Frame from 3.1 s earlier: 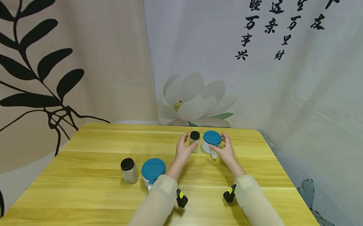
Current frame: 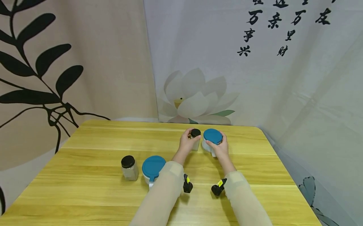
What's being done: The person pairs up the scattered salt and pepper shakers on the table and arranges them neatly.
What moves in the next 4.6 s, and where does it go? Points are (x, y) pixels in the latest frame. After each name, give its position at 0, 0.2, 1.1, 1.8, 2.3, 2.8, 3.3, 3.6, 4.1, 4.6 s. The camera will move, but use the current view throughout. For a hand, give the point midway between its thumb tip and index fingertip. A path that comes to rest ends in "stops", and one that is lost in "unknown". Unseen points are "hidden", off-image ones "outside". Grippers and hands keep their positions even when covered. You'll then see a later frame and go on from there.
glass shaker with black lid: (195, 139) (195, 139) (194, 141) (194, 140) (195, 140) (196, 140) (196, 142) (195, 143) (195, 147) (196, 151)
white seasoning pot with blue lid and handle: (212, 141) (212, 141) (212, 142) (214, 142) (216, 143) (218, 143) (219, 145) (219, 146) (220, 148) (221, 152)
left hand: (194, 131) (194, 131) (194, 133) (193, 132) (195, 132) (195, 133) (196, 135) (196, 136) (195, 139) (196, 144)
right hand: (210, 136) (210, 136) (209, 137) (212, 137) (214, 137) (215, 137) (217, 139) (217, 141) (219, 143) (220, 146)

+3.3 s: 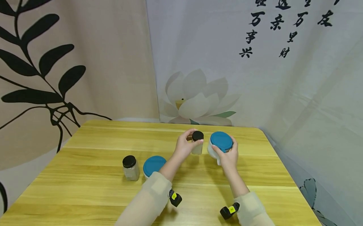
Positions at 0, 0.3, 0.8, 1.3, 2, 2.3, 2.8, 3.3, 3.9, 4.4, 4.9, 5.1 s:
glass shaker with black lid: (197, 143) (197, 144) (197, 147) (197, 152) (198, 156) (197, 158) (198, 162) (198, 164) (198, 166) stops
white seasoning pot with blue lid and handle: (220, 146) (221, 147) (222, 149) (223, 152) (223, 157) (223, 160) (222, 163) (223, 166) (221, 168) stops
left hand: (197, 135) (197, 137) (196, 139) (198, 144) (198, 149) (198, 150) (199, 154) (199, 156) (199, 159) stops
right hand: (218, 140) (219, 142) (220, 144) (221, 147) (222, 152) (222, 154) (221, 158) (220, 161) (219, 163) stops

